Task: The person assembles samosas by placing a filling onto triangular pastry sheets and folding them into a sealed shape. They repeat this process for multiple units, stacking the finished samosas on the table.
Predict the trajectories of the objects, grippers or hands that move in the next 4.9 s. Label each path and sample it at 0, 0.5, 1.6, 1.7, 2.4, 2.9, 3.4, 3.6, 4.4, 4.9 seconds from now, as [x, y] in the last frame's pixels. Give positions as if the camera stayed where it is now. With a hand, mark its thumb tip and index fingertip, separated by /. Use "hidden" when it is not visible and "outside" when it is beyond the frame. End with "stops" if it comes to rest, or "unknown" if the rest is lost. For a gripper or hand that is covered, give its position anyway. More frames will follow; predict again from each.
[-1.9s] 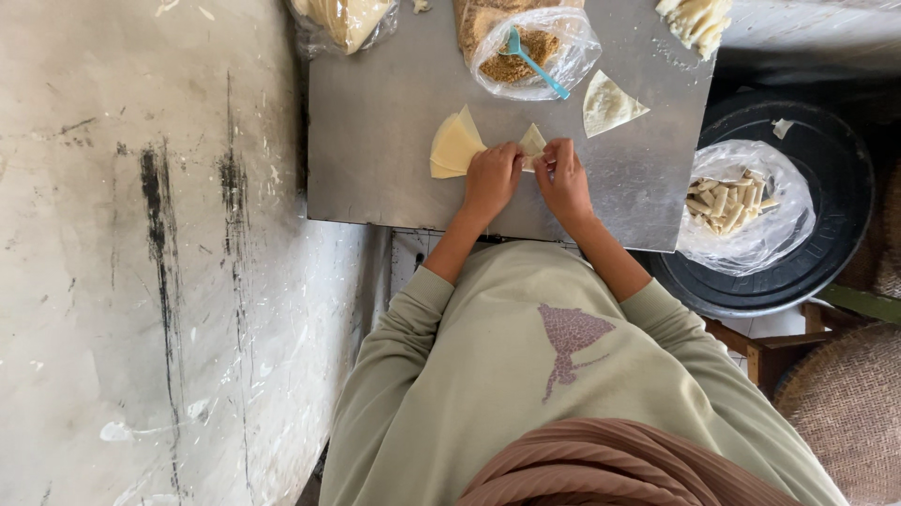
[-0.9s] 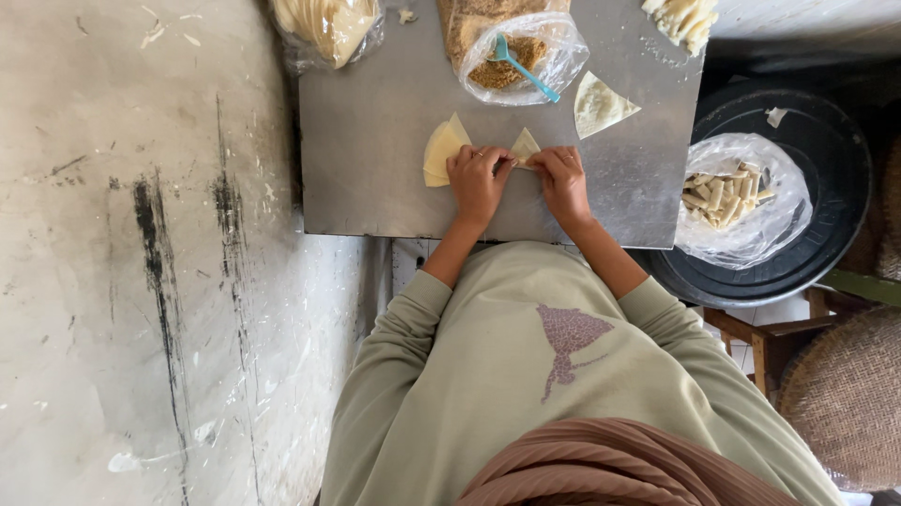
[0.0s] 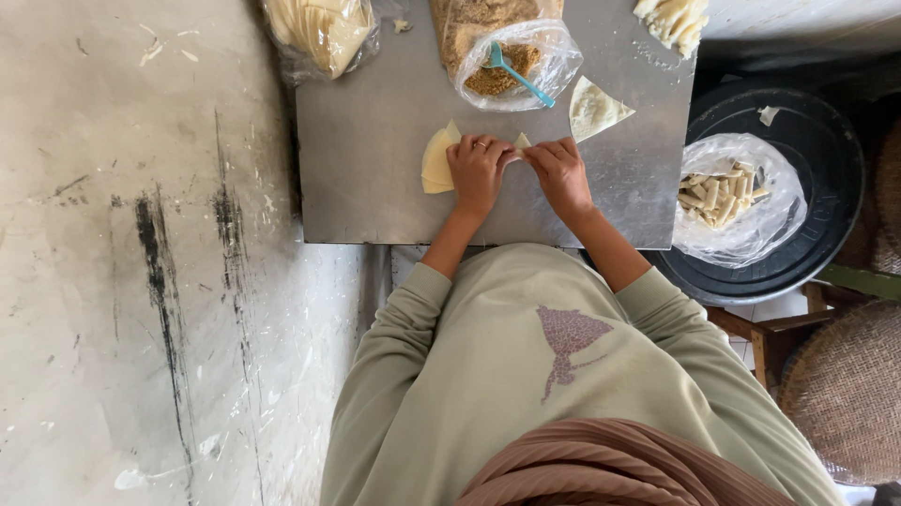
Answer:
stack of triangular pastry sheets: [438, 159] [438, 159] [455, 163] [455, 166] [453, 182] [474, 189] [487, 185] stops
thin triangular pastry sheet: hidden hidden hidden hidden [524, 152] [558, 172] [592, 137] [584, 146] [582, 132] [582, 132]
thin triangular pastry sheet: hidden hidden hidden hidden hidden hidden [438, 169] [442, 167] [555, 165] [570, 164]
left hand: [516, 154]/[508, 151] [510, 151]/[504, 136] [443, 182]/[420, 147] [441, 185]/[420, 147] [437, 172]/[427, 161] [438, 168]/[429, 167] [416, 160]/[422, 157] [418, 161]/[424, 159] [534, 168]/[532, 169] [500, 158]/[481, 143]
right hand: [527, 159]/[527, 151] [545, 179]/[528, 151] [617, 176]/[621, 167] [557, 174]/[559, 167] [545, 150]/[532, 136] [578, 172]/[565, 153] [607, 157]/[580, 130] [586, 179]/[570, 156] [564, 155]/[561, 153] [582, 150]/[596, 139]

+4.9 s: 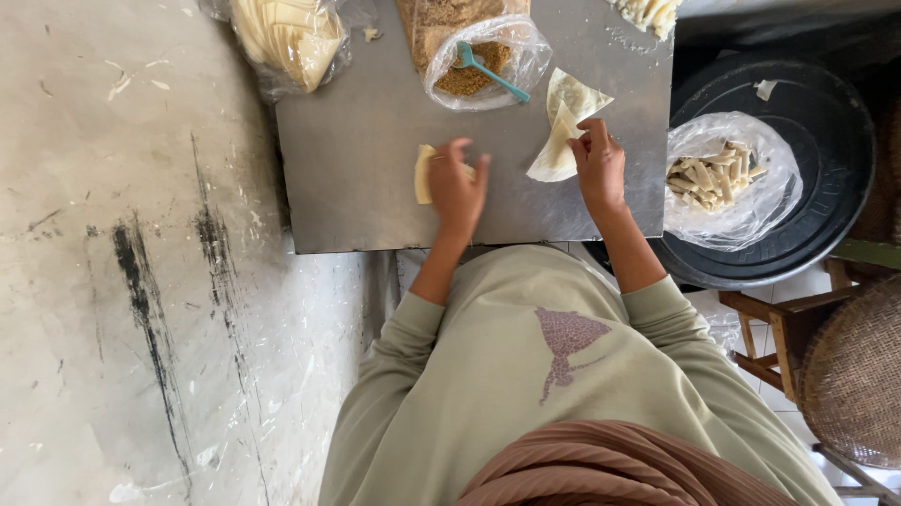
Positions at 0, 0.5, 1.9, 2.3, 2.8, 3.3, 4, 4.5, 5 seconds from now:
stack of triangular pastry sheets: [427, 174] [444, 179] [518, 172] [520, 164] [494, 167] [466, 178] [446, 207] [436, 206] [423, 208]
thin triangular pastry sheet: hidden hidden hidden [530, 165] [528, 172] [579, 130] [484, 165] stops
thin triangular pastry sheet: hidden hidden hidden hidden hidden hidden hidden [478, 172] [496, 169]
left hand: [486, 157]/[466, 143] [444, 168]/[426, 163] [498, 170]/[499, 148] [506, 169]/[502, 149] [479, 160]/[481, 145] [438, 161]/[446, 148] [453, 180]/[466, 157] [480, 187]/[462, 159] [439, 174]/[453, 156]
right hand: [569, 141]/[582, 128] [569, 141]/[575, 134] [539, 160]/[530, 159] [533, 163]/[531, 158] [552, 158]/[548, 154] [587, 120]/[584, 109] [482, 176]/[486, 165] [490, 175]/[488, 164] [536, 135]/[521, 137]

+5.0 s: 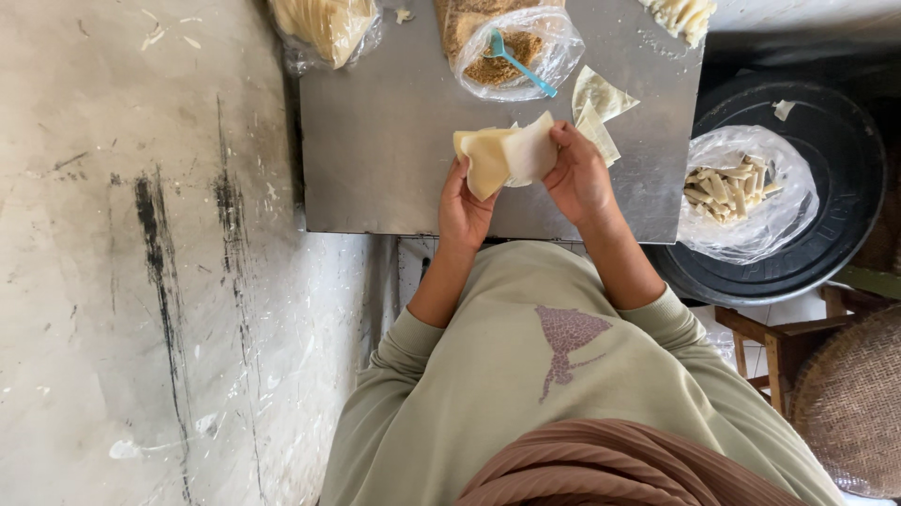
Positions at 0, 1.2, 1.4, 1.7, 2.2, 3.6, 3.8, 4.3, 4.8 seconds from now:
stack of triangular pastry sheets: [483, 159] [475, 155] [461, 157] [444, 158] [462, 156] [466, 158] [471, 158] [468, 162] [479, 163]
thin triangular pastry sheet: [529, 149] [584, 154] [584, 154] [584, 154] [584, 154] [584, 154] hidden hidden hidden
thin triangular pastry sheet: hidden [492, 153] [530, 131] [487, 166] [501, 157] stops
thin triangular pastry sheet: hidden hidden hidden hidden [466, 152] [505, 153] [544, 137] [579, 147] [582, 154]
left hand: [459, 159]/[474, 143] [474, 173]/[475, 149] [435, 173]/[447, 152] [406, 176]/[432, 149] [448, 169]/[458, 147] [440, 167]/[457, 154] [439, 165]/[457, 151] [435, 168]/[453, 150] [439, 166]/[465, 151]
right hand: [561, 127]/[545, 128] [492, 163]/[497, 154] [545, 123]/[543, 115] [484, 169]/[486, 151] [481, 160]/[481, 153] [539, 130]/[525, 131] [579, 117]/[564, 112] [594, 169]/[574, 150] [578, 187]/[574, 160]

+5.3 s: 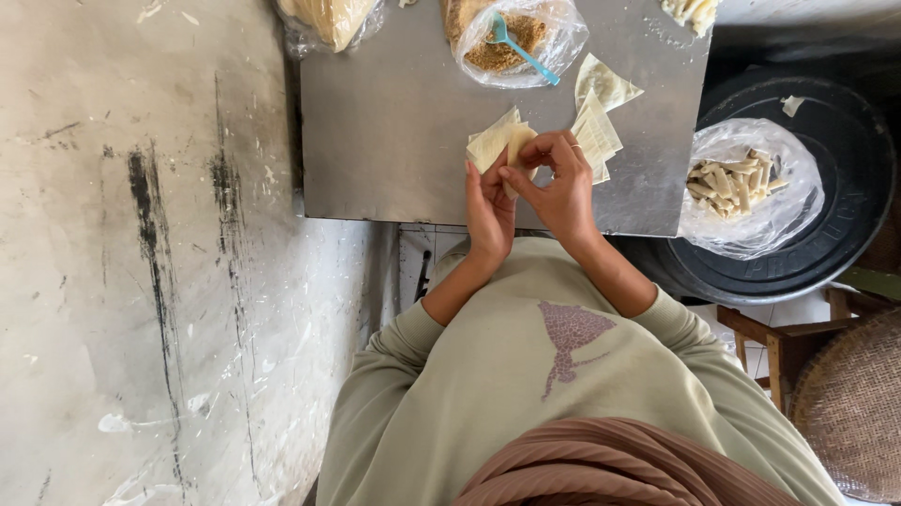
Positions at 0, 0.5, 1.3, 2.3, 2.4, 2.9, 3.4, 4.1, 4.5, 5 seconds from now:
stack of triangular pastry sheets: [518, 148] [516, 152] [453, 139] [510, 141] [515, 140] [498, 143] [494, 150] [510, 148] [518, 149] [495, 149]
thin triangular pastry sheet: hidden [538, 140] [513, 138] [514, 101] stops
thin triangular pastry sheet: hidden hidden hidden hidden [534, 128] [586, 121] [579, 156] [576, 168] stops
left hand: [466, 167]/[511, 147] [503, 162]/[511, 143] [424, 151]/[442, 133] [518, 157]/[505, 132] [519, 158]/[509, 133] [485, 154]/[489, 138] [481, 161]/[483, 145] [489, 164]/[495, 140] [517, 172]/[511, 147] [494, 164]/[490, 144]
right hand: [504, 169]/[524, 154] [538, 155]/[537, 154] [514, 157]/[510, 145] [555, 136]/[546, 138] [535, 143]/[535, 140] [608, 122]/[603, 107] [592, 200]/[570, 178] [581, 204]/[569, 181] [537, 182]/[559, 144] [503, 161]/[507, 131]

